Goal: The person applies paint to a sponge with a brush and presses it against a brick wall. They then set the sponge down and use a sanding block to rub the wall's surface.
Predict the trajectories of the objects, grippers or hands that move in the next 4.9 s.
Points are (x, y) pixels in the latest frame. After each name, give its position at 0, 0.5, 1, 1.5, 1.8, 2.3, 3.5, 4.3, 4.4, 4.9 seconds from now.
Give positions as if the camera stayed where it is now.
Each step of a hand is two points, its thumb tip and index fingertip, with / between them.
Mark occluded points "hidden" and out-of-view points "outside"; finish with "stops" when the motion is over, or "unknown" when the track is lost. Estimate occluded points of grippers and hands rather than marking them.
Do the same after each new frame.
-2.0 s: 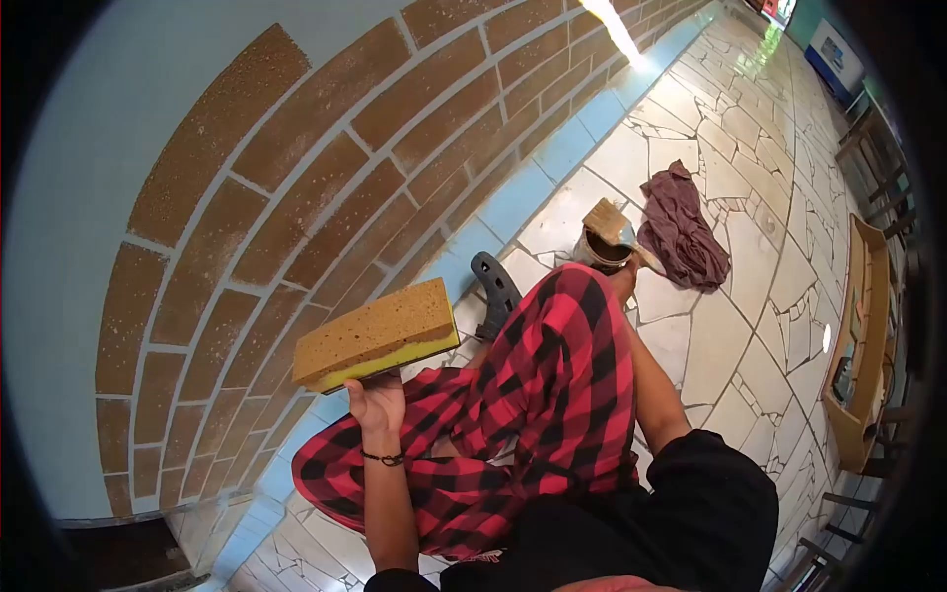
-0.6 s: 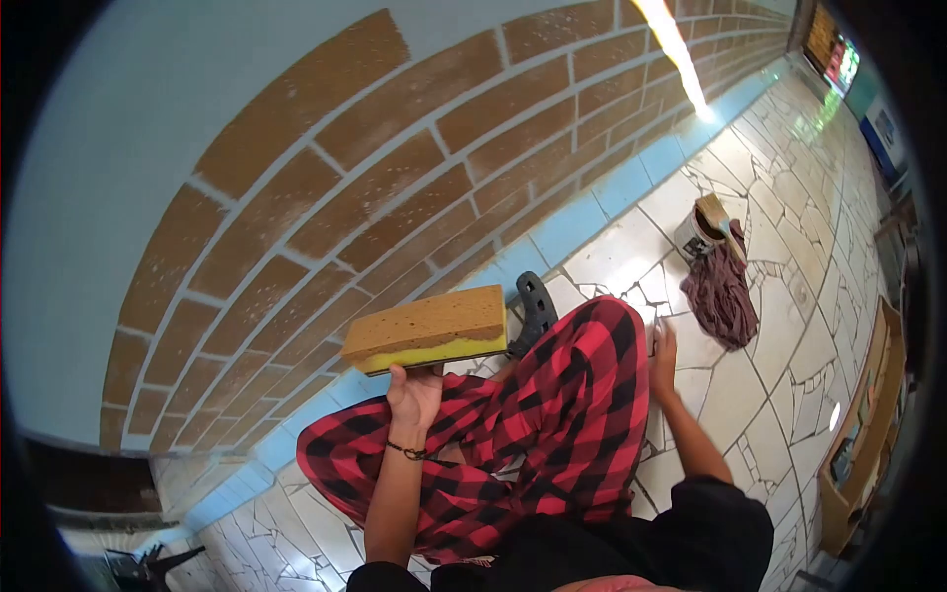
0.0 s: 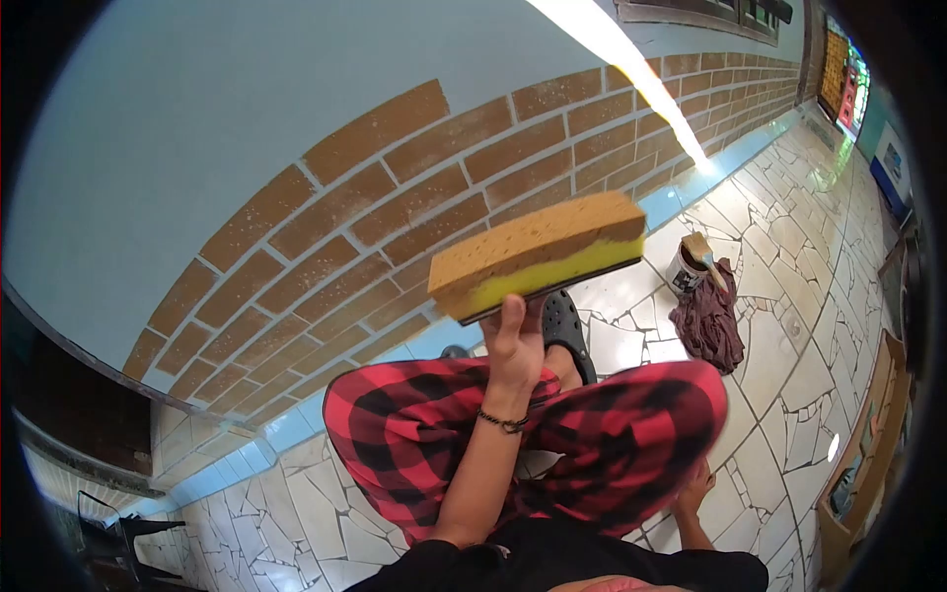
yellow sponge float with brown painted face: (537, 258) (647, 199) (559, 141) (487, 225) (522, 226) (514, 259) (536, 275) stops
left hand: (501, 299)/(501, 270) (632, 228)/(625, 209) (552, 177)/(536, 158) (478, 273)/(454, 252) (502, 262)/(492, 238) (492, 290)/(501, 271) (513, 288)/(520, 275) stops
right hand: (677, 477)/(694, 459) (689, 479)/(708, 452) (697, 464)/(704, 449) (696, 433)/(703, 418) (701, 441)/(707, 427) (725, 298)/(737, 279) (706, 232)/(711, 226) (699, 244)/(703, 239) (701, 243)/(705, 238) (722, 240)/(724, 239)

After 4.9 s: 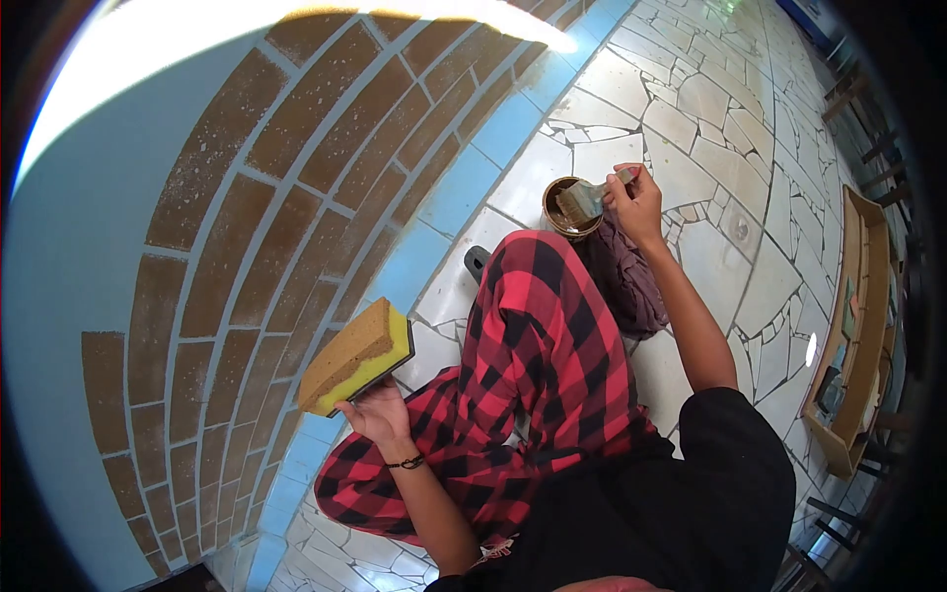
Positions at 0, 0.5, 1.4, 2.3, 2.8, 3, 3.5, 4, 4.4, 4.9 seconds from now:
yellow sponge float with brown painted face: (357, 357) (356, 357) (361, 353) (369, 378) (380, 379) (382, 384) (387, 379) stops
wide paintbrush with red-tipped handle: (593, 197) (583, 200) (610, 185) (343, 264) (350, 311) (352, 270) (350, 278) (357, 318) (351, 303) (355, 316)
left hand: (333, 405)/(340, 365) (333, 403)/(340, 364) (335, 400)/(341, 364) (323, 379)/(350, 352) (336, 374)/(365, 347) (334, 374)/(370, 347) (336, 375)/(356, 344) stops
right hand: (609, 177)/(613, 171) (595, 183)/(597, 184) (639, 180)/(633, 185) (344, 210)/(338, 210) (341, 258)/(342, 248) (354, 217)/(358, 209) (349, 224)/(354, 213) (341, 258)/(346, 242) (343, 250)/(351, 233) (342, 260)/(348, 243)

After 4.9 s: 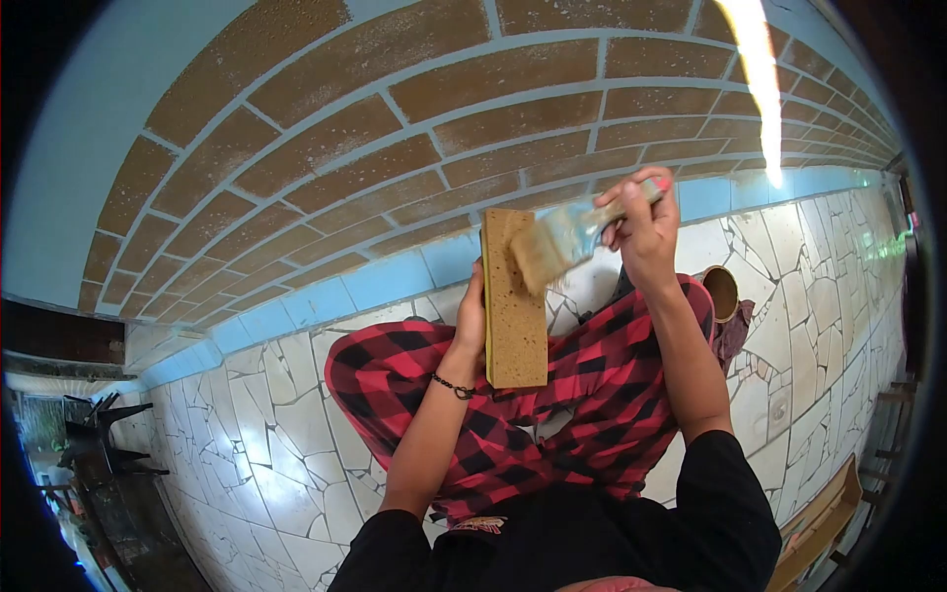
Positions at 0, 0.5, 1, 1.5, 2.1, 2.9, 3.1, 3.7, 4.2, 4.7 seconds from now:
yellow sponge float with brown painted face: (515, 300) (519, 303) (517, 304) (487, 291) (488, 288) (508, 298) (504, 294) (508, 301) (515, 303) (506, 297)
wide paintbrush with red-tipped handle: (577, 231) (586, 205) (597, 177) (559, 240) (542, 285) (569, 217) (557, 283) (565, 235) (560, 249) (541, 345)
left hand: (475, 262)/(508, 250) (479, 264)/(513, 255) (476, 262)/(510, 255) (453, 268)/(493, 265) (454, 267)/(498, 261) (472, 268)/(516, 266) (467, 263)/(516, 260) (477, 265)/(520, 267) (483, 266)/(524, 274) (475, 273)/(516, 273)
right hand: (627, 185)/(633, 177) (638, 176)/(645, 170) (648, 170)/(653, 158) (612, 209)/(621, 194) (572, 253)/(581, 217) (604, 203)/(624, 181) (589, 246)/(601, 211) (613, 210)/(613, 176) (591, 228)/(589, 185) (568, 353)/(562, 340)

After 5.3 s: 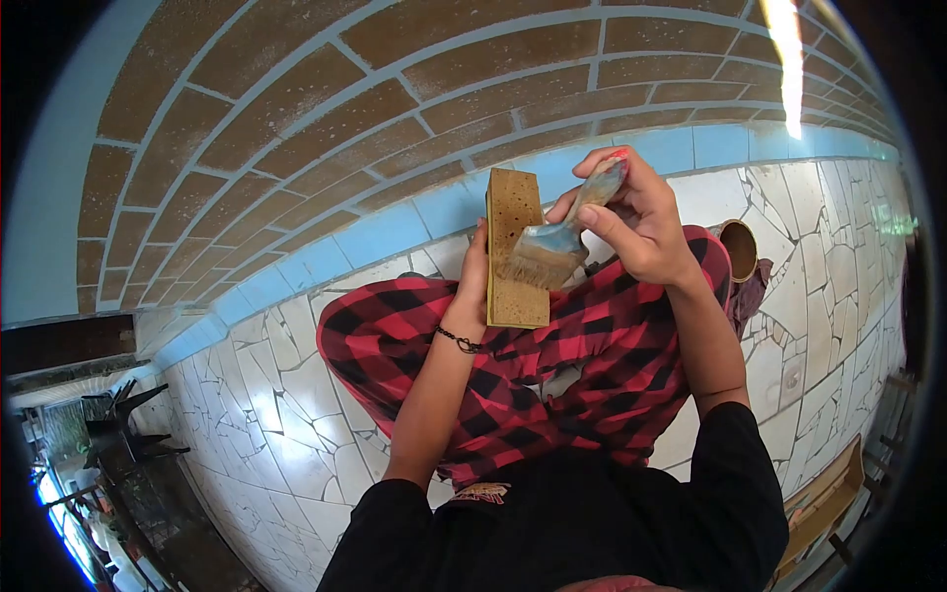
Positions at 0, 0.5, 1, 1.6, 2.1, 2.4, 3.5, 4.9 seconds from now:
yellow sponge float with brown painted face: (516, 249) (519, 249) (529, 265) (505, 256) (521, 268) (520, 271) (484, 255) (503, 264)
wide paintbrush with red-tipped handle: (559, 237) (548, 268) (571, 217) (522, 251) (617, 157) (615, 155) (547, 219) (751, 253)
left hand: (482, 214)/(534, 216) (483, 215)/(530, 213) (497, 216)/(547, 229) (465, 211)/(514, 214) (489, 216)/(524, 226) (491, 218)/(520, 227) (447, 210)/(489, 213) (477, 212)/(514, 227)
right hand: (580, 213)/(574, 175) (564, 232)/(553, 198) (598, 192)/(596, 156) (557, 266)/(553, 256) (643, 161)/(661, 132) (639, 152)/(651, 121) (586, 203)/(592, 170) (759, 243)/(773, 240)

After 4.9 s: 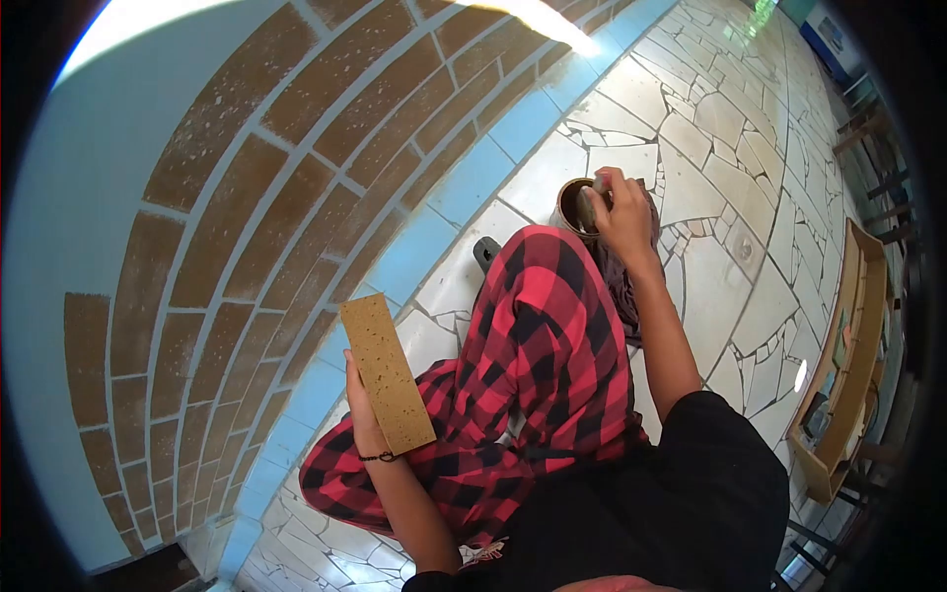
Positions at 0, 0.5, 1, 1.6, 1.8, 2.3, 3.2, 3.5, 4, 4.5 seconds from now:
wide paintbrush with red-tipped handle: (590, 203) (593, 206) (590, 204) (609, 208) (616, 204) (608, 202) (594, 194) (606, 192) (608, 168) (370, 160)
left hand: (343, 350)/(379, 342) (339, 350)/(372, 341) (347, 351)/(380, 341) (345, 351)/(379, 341) (344, 351)/(379, 339) (343, 352)/(378, 340) (340, 356)/(374, 344) (342, 351)/(376, 339) (345, 355)/(375, 341) (346, 363)/(360, 336)
right hand: (591, 188)/(602, 173) (593, 196)/(607, 184) (594, 197)/(603, 187) (644, 194)/(642, 196) (652, 194)/(650, 195) (634, 184)/(637, 180) (588, 156)/(593, 144) (642, 165)/(638, 170) (639, 162)/(627, 172) (405, 96)/(402, 104)

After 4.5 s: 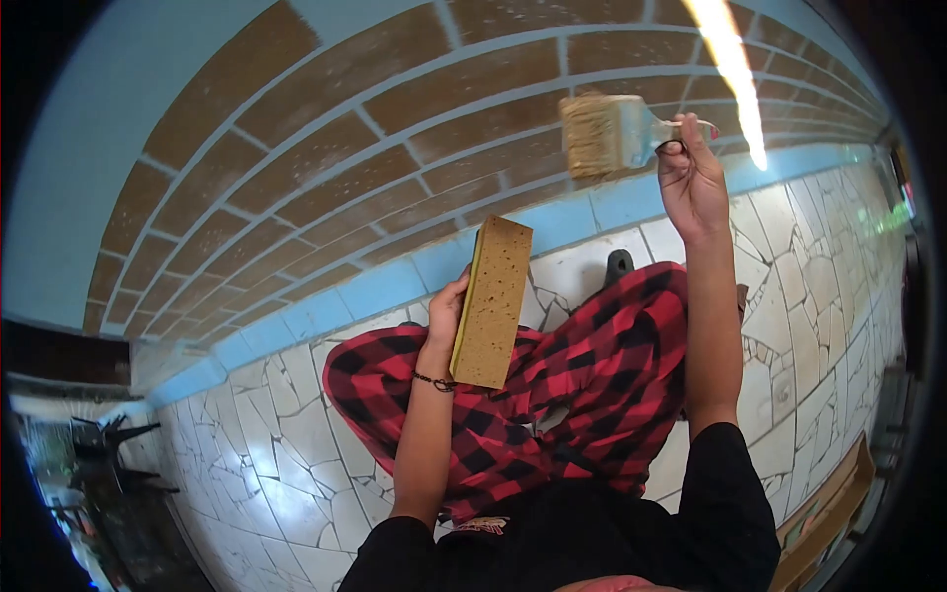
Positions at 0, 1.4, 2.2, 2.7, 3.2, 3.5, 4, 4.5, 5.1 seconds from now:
yellow sponge float with brown painted face: (491, 303) (505, 314) (509, 317) (496, 313) (490, 306) (501, 307) (485, 291) (494, 290) (489, 296)
wide paintbrush with red-tipped handle: (633, 133) (593, 194) (585, 203) (580, 204) (572, 204) (541, 247) (513, 249) (523, 287) (507, 282)
left hand: (460, 275)/(482, 261) (484, 283)/(509, 266) (491, 286)/(516, 269) (475, 284)/(501, 265) (467, 277)/(493, 258) (476, 277)/(499, 259) (454, 272)/(477, 256) (468, 270)/(492, 254) (466, 275)/(493, 263)
right hand: (691, 115)/(683, 118) (612, 159)/(621, 159) (606, 162)/(611, 168) (610, 160)/(616, 163) (604, 166)/(608, 167) (554, 201)/(562, 198) (521, 268)/(534, 250) (531, 257)/(539, 241) (513, 298)/(522, 282)

